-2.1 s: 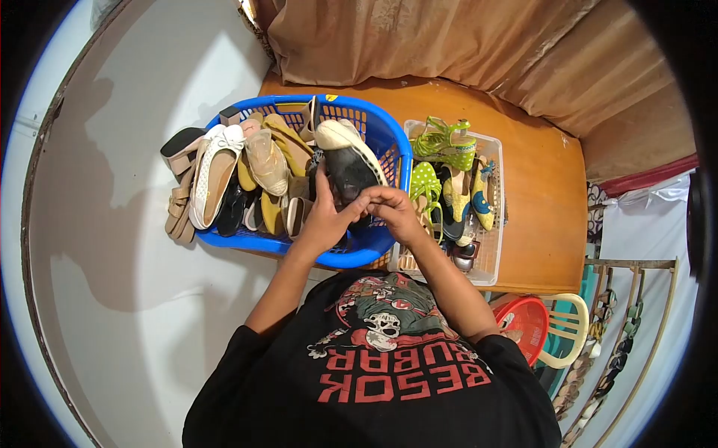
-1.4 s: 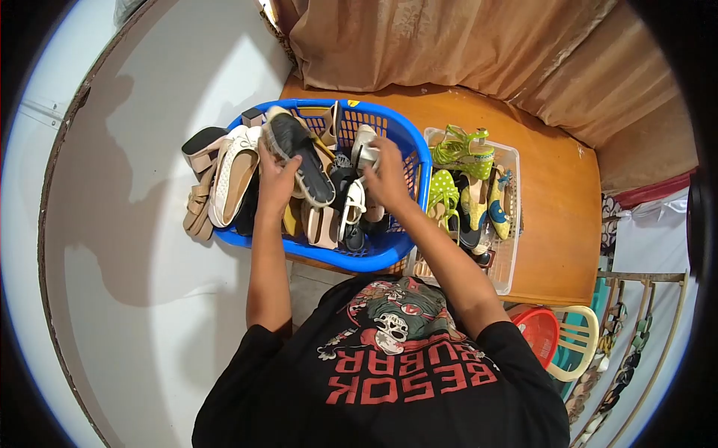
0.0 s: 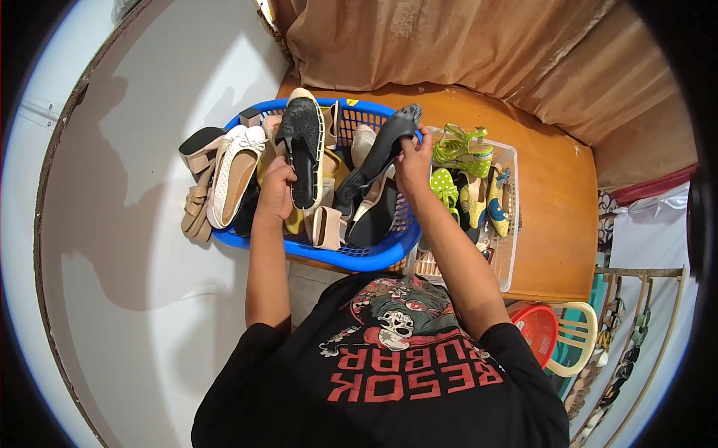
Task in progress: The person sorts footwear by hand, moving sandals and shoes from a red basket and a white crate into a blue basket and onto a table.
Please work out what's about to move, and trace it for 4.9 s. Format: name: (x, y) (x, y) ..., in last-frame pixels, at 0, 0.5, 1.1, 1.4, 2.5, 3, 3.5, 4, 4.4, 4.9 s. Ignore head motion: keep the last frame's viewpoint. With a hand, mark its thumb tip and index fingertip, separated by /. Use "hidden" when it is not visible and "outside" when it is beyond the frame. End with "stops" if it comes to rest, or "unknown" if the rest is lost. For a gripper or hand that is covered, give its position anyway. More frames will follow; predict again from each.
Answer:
black espadrille with cream sole: (303, 148) (333, 154) (346, 155) (426, 181) (492, 198) stops
black buckled Mary Jane flat: (381, 151) (367, 172) (397, 172) (454, 189) (514, 193) (509, 196) stops
cream lace espadrille: (363, 146) (363, 146) (363, 146) (363, 146) (363, 146) (363, 146) (366, 163) (371, 199) (367, 197) (367, 218)
white block-heel sandal with black sole: (374, 215) (374, 215) (374, 215) (374, 215) (374, 215) (411, 203) (387, 195) (390, 215) stops
left hand: (292, 175)/(296, 160) (324, 150)/(340, 145) (353, 166)/(345, 147) (425, 205)/(414, 169) (469, 234)/(468, 206) (390, 218)/(367, 194) (386, 204)/(347, 184) (385, 215)/(358, 192) (379, 210)/(361, 189) (372, 234)/(364, 205)
right hand: (397, 138)/(409, 125) (382, 154)/(389, 145) (411, 177)/(404, 157) (461, 213)/(459, 183) (521, 206)/(543, 183) (422, 178)/(418, 156) (370, 164)/(373, 151) (400, 181)/(375, 177) (397, 176)/(384, 169) (386, 188)/(381, 172)

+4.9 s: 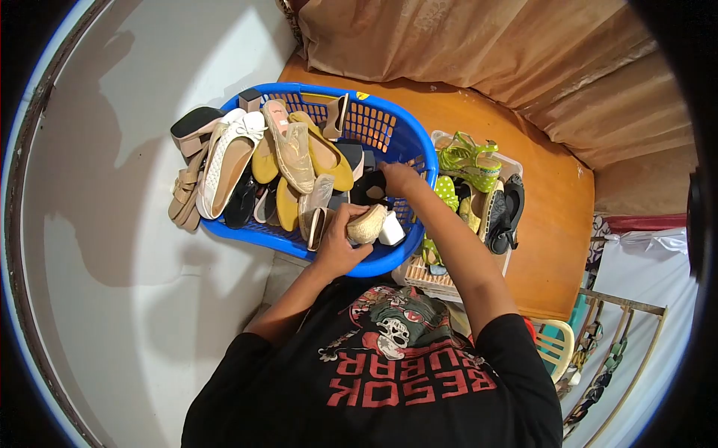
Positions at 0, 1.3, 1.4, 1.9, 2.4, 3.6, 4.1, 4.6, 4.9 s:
cream lace espadrille: (366, 225) (364, 240) (364, 240) (369, 231) (361, 223) (367, 212) stops
black suede ankle-strap heel: (370, 188) (379, 171) (374, 173) (401, 138) (419, 130) (411, 109) (392, 102) (358, 102) (434, 164)
black suede slingback shoe: hidden hidden hidden hidden hidden (393, 188) (385, 180) (447, 168) (459, 200)
left hand: (370, 242)/(365, 212) (365, 203)/(362, 175) (365, 193)/(362, 185) (367, 156)/(372, 148) (387, 200)/(355, 140) (403, 153)/(397, 126) (367, 129)/(384, 123) (366, 132)/(361, 114) (437, 204)/(436, 173)
right hand: (386, 189)/(382, 172) (367, 169)/(371, 157) (363, 182)/(364, 159) (408, 134)/(414, 126) (432, 132)/(445, 130) (414, 142)/(432, 118) (382, 205)/(414, 138) (459, 217)/(466, 163) (462, 224)/(466, 198)

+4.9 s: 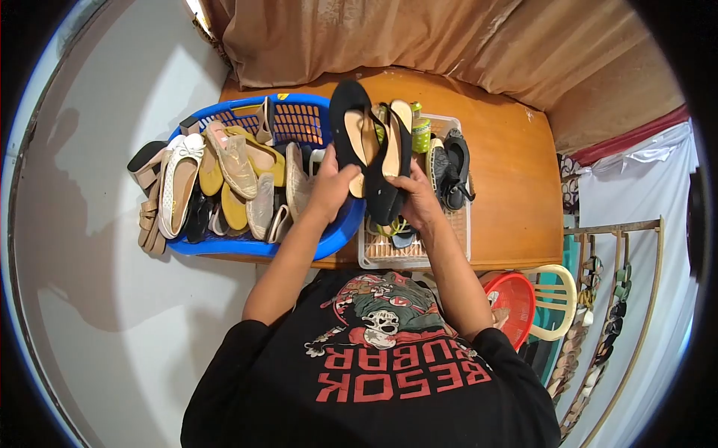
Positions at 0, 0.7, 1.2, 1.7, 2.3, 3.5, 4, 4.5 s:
cream lace espadrille: (297, 181) (297, 181) (297, 181) (297, 181) (295, 186) (247, 160) (249, 150) (249, 150)
black suede ankle-strap heel: (355, 134) (392, 185) (391, 184) (377, 178) stops
black suede slingback shoe: (392, 162) (407, 199) (415, 191) (407, 179) stops
pale pink block-heel mule: (279, 223) (279, 223) (279, 223) (279, 223) (274, 225) (304, 221) (307, 221) (268, 207)
white block-heel sandal with black sole: (317, 165) (317, 165) (317, 165) (317, 165) (317, 165) (317, 165) (323, 168) (330, 174)
left hand: (358, 166)/(353, 139) (401, 216)/(373, 181) (395, 248)/(390, 216) (369, 268)/(375, 255) (273, 224)/(269, 208) (303, 255)/(306, 240) (313, 235)/(310, 198) (233, 212)/(235, 194)
right hand: (391, 179)/(391, 155) (430, 211)/(425, 182) (424, 226)/(417, 211) (416, 245)/(409, 243) (310, 237)/(283, 201) (313, 171)/(300, 137) (309, 199)/(316, 176) (342, 161)/(333, 147)

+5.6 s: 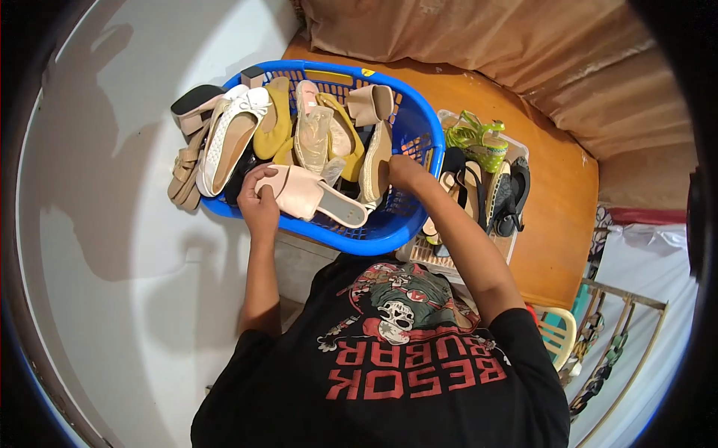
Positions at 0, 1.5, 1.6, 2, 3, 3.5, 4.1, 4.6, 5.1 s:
pale pink block-heel mule: (307, 195) (309, 205) (310, 201) (309, 203) (305, 200) (318, 185) (343, 215) (362, 215) (462, 225)
pale pink block-heel mule: hidden hidden hidden hidden (377, 169) (407, 143) (399, 189) (420, 187) (511, 240)
left hand: (266, 189)/(274, 175) (265, 194)/(271, 184) (266, 195)/(271, 185) (266, 195)/(272, 186) (261, 198)/(264, 186) (275, 197)/(274, 180) (326, 221)/(319, 201) (338, 214)/(326, 200) (425, 215)/(415, 202)
right hand: (390, 174)/(393, 174) (367, 134)/(381, 137) (367, 141)/(384, 140) (368, 169)/(357, 150) (370, 150)/(391, 133) (420, 143)/(419, 114) (414, 228)/(389, 209) (421, 246)/(428, 239) (521, 303)/(531, 301)

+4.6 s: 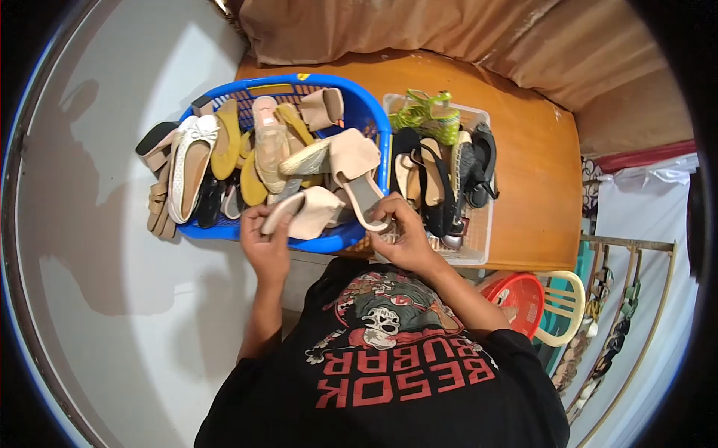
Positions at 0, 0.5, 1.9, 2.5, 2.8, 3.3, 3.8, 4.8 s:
pale pink block-heel mule: (307, 213) (382, 198) (439, 231) (519, 231) (519, 223) (521, 223) (519, 186) (503, 168)
pale pink block-heel mule: (359, 174) (465, 206) (506, 213) (536, 218) (541, 234) (524, 236) (535, 187) (518, 169)
left hand: (284, 215)/(271, 205) (338, 198)/(326, 187) (411, 243)/(405, 229) (505, 244)/(499, 218) (508, 225)/(505, 205) (509, 244)/(500, 226) (516, 213)/(509, 198) (514, 223)/(511, 207)
right hand: (373, 232)/(378, 224) (497, 273)/(509, 268) (502, 264)/(512, 239) (520, 245)/(525, 240) (525, 259)/(530, 254) (510, 262)/(518, 258) (531, 212)/(537, 206) (518, 214)/(533, 193)

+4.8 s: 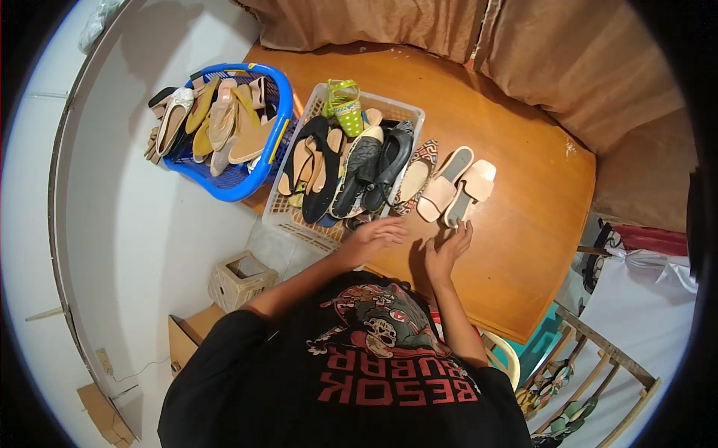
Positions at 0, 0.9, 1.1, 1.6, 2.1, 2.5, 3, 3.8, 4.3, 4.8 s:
black suede ankle-strap heel: (302, 155) (303, 155) (303, 158) (288, 170) (299, 177) (340, 210) (409, 245) (513, 182) (505, 190) (504, 190)
black suede slingback shoe: (324, 175) (316, 173) (315, 177) (318, 185) (349, 181) (329, 255) (392, 286) (510, 216) (509, 207) (505, 208)
left hand: (391, 239)/(401, 221) (284, 185)/(290, 193) (293, 192)/(296, 198) (277, 208)/(278, 202) (271, 215)/(282, 210) (310, 255)/(305, 254) (383, 279)/(393, 251) (502, 204)/(496, 187) (488, 236)/(481, 196) (441, 256)/(457, 240)
right hand: (435, 239)/(463, 221) (309, 205)/(323, 193) (298, 200)/(320, 179) (303, 220)/(306, 194) (311, 224)/(339, 192) (325, 237)/(352, 218) (393, 263)/(410, 250) (519, 208)/(526, 196) (510, 218)/(513, 217) (496, 240)/(496, 238)

